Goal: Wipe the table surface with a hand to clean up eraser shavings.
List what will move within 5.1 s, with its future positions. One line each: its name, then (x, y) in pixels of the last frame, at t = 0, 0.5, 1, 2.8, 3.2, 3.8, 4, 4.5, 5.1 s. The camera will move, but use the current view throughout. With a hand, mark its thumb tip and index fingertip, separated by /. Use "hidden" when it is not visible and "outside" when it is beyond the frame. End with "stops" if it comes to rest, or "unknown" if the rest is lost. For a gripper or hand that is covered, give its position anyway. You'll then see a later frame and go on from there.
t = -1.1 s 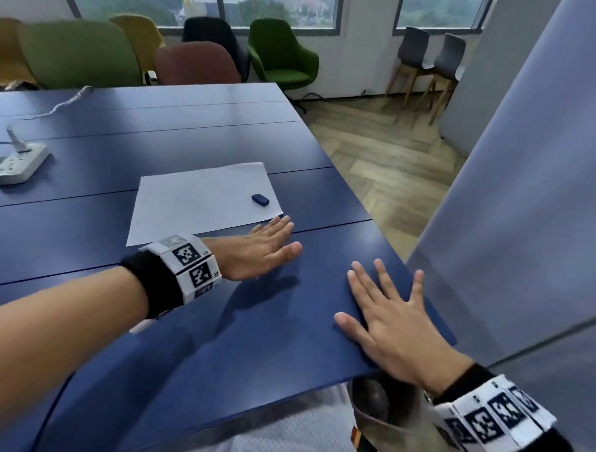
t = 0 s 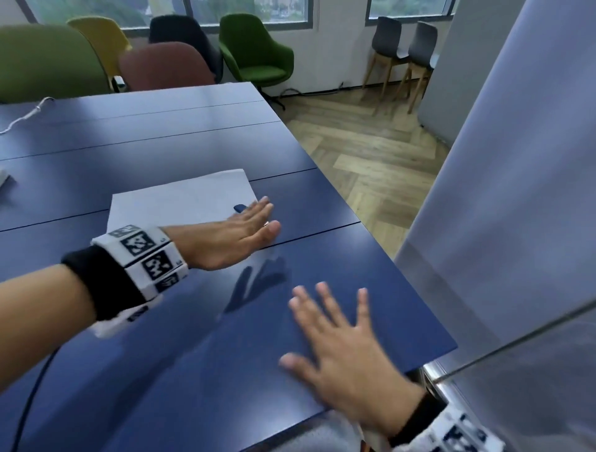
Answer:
small beige waste bin: (390, 411) (390, 411) (390, 411) (390, 411) (399, 382) (417, 326) (424, 303) (457, 288) (451, 291)
left hand: (284, 222)/(272, 205) (210, 232)/(206, 218) (175, 236)/(189, 209) (324, 320)/(334, 242) (326, 321)/(338, 245) (326, 321)/(338, 245) (336, 313)/(321, 244) (511, 300)/(425, 269) (462, 307)/(418, 263)
right hand: (285, 354)/(302, 316) (275, 354)/(296, 311) (154, 371)/(181, 305) (457, 286)/(460, 291) (415, 394)/(439, 397) (402, 331)/(410, 334) (434, 295)/(447, 292) (478, 279)/(498, 279) (471, 278)/(492, 277)

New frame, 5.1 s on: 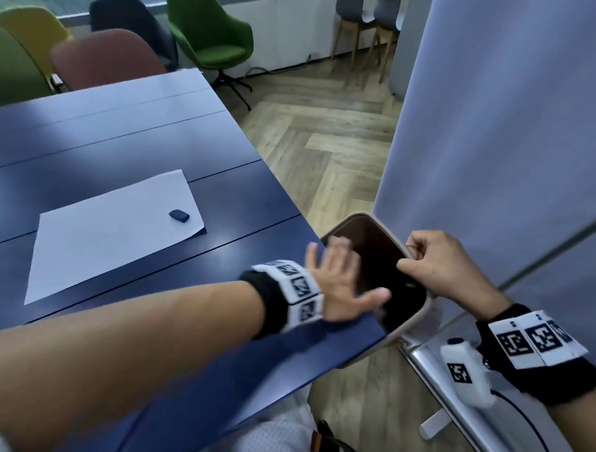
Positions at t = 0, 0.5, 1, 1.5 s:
small beige waste bin: (384, 280) (384, 303) (378, 310) (377, 301)
left hand: (389, 297)/(356, 252) (334, 276)/(283, 246) (291, 323)/(229, 291) (303, 292)/(277, 231)
right hand: (403, 264)/(419, 262) (406, 278)/(426, 276) (395, 286)/(413, 288) (396, 289)/(394, 281)

